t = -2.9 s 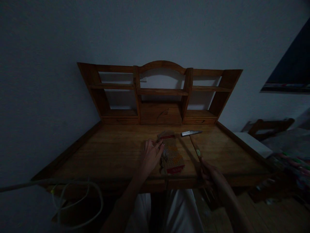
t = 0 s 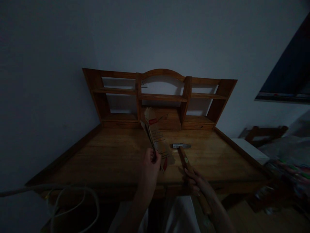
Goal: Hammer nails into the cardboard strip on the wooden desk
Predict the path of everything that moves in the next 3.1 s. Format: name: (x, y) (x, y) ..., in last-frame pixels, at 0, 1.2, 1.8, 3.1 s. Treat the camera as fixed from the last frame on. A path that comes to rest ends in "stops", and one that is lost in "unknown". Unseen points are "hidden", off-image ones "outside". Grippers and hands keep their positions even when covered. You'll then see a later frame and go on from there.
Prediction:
brown cardboard strip with red print: (156, 137) (159, 135) (160, 131) (164, 145)

